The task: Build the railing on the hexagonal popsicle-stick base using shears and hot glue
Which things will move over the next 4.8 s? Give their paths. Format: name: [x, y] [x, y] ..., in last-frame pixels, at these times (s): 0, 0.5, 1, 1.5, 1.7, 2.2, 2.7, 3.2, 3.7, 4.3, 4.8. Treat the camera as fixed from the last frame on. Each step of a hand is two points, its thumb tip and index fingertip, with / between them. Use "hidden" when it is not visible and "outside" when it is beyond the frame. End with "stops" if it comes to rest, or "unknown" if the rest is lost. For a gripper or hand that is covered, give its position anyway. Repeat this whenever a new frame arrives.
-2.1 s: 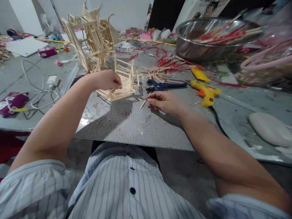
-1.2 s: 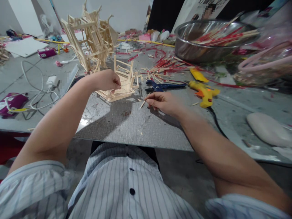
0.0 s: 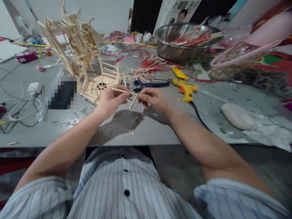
blue shears: [148, 84] [147, 88] [148, 88] [148, 87] [150, 78] [170, 63] [164, 71] [158, 71] [140, 88] stops
short wooden stick: [124, 91] [129, 91] [129, 91] [132, 94] [132, 95] [131, 92] [132, 97] [127, 90] stops
left hand: [134, 92]/[128, 94] [131, 95]/[128, 99] [128, 96]/[127, 99] [130, 98]/[129, 102] [130, 98]/[129, 101] [129, 96]/[129, 96] [133, 99]/[131, 102] [127, 93]/[127, 96] [125, 91]/[125, 94] stops
right hand: [136, 96]/[139, 102] [145, 88]/[149, 86] [143, 100]/[149, 92] [149, 95]/[153, 97] [152, 86]/[154, 89] [155, 89]/[157, 90] [149, 101]/[149, 92] [148, 95]/[147, 85] [145, 100]/[141, 86] [145, 101]/[141, 89] [143, 99]/[143, 94]

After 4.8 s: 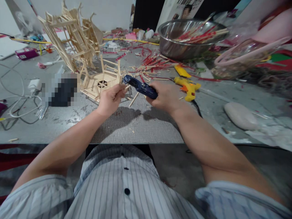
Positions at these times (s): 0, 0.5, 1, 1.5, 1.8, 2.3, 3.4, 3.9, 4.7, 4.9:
blue shears: [141, 87] [150, 75] [156, 72] [147, 77] [144, 82] [140, 87] [139, 87] [140, 88] [137, 89] [137, 89]
left hand: [126, 90]/[126, 93] [129, 90]/[125, 92] [129, 92]/[126, 92] [128, 95]/[128, 99] [127, 89]/[125, 94] [128, 89]/[124, 96] [129, 89]/[126, 96] [129, 90]/[126, 97] [126, 90]/[125, 95] [126, 91]/[125, 97]
right hand: [144, 98]/[144, 92] [140, 94]/[143, 92] [137, 93]/[141, 92] [139, 97]/[139, 90] [145, 96]/[143, 80] [144, 98]/[140, 83] [143, 99]/[139, 87] [144, 100]/[139, 90] [142, 100]/[141, 95] [140, 100]/[138, 92]

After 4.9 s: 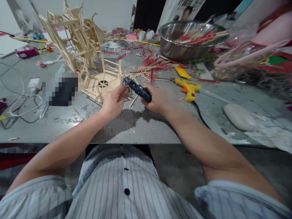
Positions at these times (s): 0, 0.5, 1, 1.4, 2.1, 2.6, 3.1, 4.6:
blue shears: [138, 89] [139, 90] [140, 88] [143, 82] [152, 78] [163, 72] [148, 81] [140, 90]
short wooden stick: hidden hidden [127, 89] [128, 88] [127, 91] [126, 96] [132, 91] [128, 90]
left hand: [128, 91]/[126, 97] [136, 91]/[127, 100] [132, 89]/[125, 97] [127, 88]/[127, 94] [127, 83]/[119, 88] [129, 94]/[124, 94] [132, 94]/[128, 98] [129, 93]/[131, 95]
right hand: [141, 100]/[138, 93] [142, 102]/[137, 90] [142, 99]/[142, 96] [144, 95]/[145, 84] [140, 94]/[144, 93] [142, 91]/[144, 90] [142, 96]/[142, 86] [144, 100]/[139, 87]

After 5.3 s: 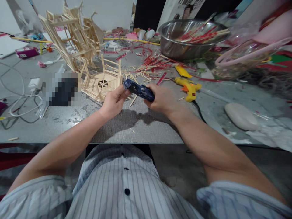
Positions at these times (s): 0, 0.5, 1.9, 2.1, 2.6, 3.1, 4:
blue shears: [140, 90] [148, 77] [136, 89] [150, 85] stops
hexagonal stick base with railing posts: [103, 83] [103, 83] [103, 83] [103, 83] [105, 90] stops
left hand: [130, 92]/[130, 96] [132, 90]/[128, 95] [116, 87]/[113, 87] [114, 87]/[112, 88] [112, 86]/[112, 88] stops
right hand: [144, 100]/[141, 91] [146, 90]/[148, 84] [132, 85]/[129, 79] [120, 84]/[118, 77] [117, 83]/[116, 80] stops

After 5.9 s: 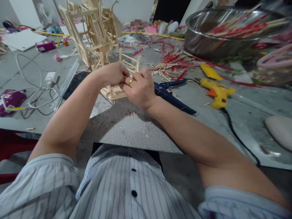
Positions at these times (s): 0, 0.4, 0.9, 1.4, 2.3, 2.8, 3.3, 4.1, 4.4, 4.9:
hexagonal stick base with railing posts: [117, 88] [118, 84] [118, 84] [118, 81] [116, 81] [115, 81] [116, 81] [118, 81] stops
left hand: [129, 86]/[128, 87] [119, 65]/[117, 77] [117, 87]/[116, 87] [113, 85]/[110, 87] [108, 85]/[106, 85] [112, 85]/[107, 85] [113, 84]/[110, 85] [118, 83]/[116, 83] [124, 82]/[125, 85] [119, 84]/[126, 82]
right hand: [116, 83]/[121, 92] [122, 80]/[121, 85] [121, 80]/[119, 87] [135, 82]/[135, 74] [125, 83]/[125, 78] [124, 83]/[124, 78] [124, 83]/[126, 79] [123, 82]/[127, 79] stops

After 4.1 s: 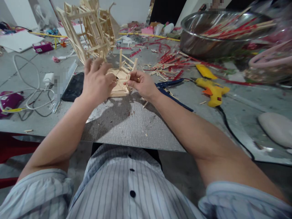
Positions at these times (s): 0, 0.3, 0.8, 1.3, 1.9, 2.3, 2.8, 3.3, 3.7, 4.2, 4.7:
left hand: [117, 83]/[114, 84] [123, 83]/[124, 85] [118, 84]/[125, 82] [120, 81]/[122, 84] [122, 81]/[123, 84] [123, 81]/[122, 83] [120, 82]/[127, 72] [107, 83]/[109, 76] [111, 83]/[108, 85] stops
right hand: [121, 82]/[126, 79] [121, 83]/[125, 79] [123, 83]/[127, 79] [124, 83]/[126, 79] [122, 83]/[126, 80] [122, 83]/[126, 80] [126, 81]/[126, 79] [128, 81]/[124, 83] [129, 81]/[126, 84] stops

